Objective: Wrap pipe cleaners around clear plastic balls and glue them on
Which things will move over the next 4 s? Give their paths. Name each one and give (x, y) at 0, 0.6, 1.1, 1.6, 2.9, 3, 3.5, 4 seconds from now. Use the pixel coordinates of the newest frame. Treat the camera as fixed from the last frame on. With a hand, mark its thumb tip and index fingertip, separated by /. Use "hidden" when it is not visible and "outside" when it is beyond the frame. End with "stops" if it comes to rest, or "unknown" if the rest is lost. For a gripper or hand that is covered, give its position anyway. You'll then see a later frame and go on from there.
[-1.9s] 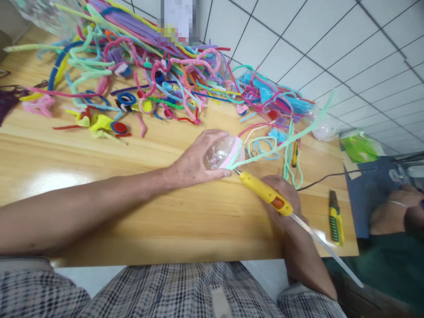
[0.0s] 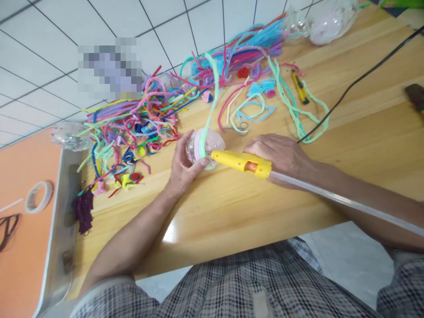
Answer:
yellow hot glue gun: (244, 163) (380, 36) (358, 67) stops
left hand: (208, 163)/(193, 132) (210, 158)/(195, 132) (213, 160)/(197, 132) (215, 161)/(200, 131) stops
right hand: (250, 157)/(244, 160) (354, 51)/(356, 56) (340, 90)/(363, 91) (201, 150)/(217, 144) (195, 146)/(216, 144) (194, 146)/(216, 143) (192, 146)/(216, 141) (195, 144)/(217, 139)

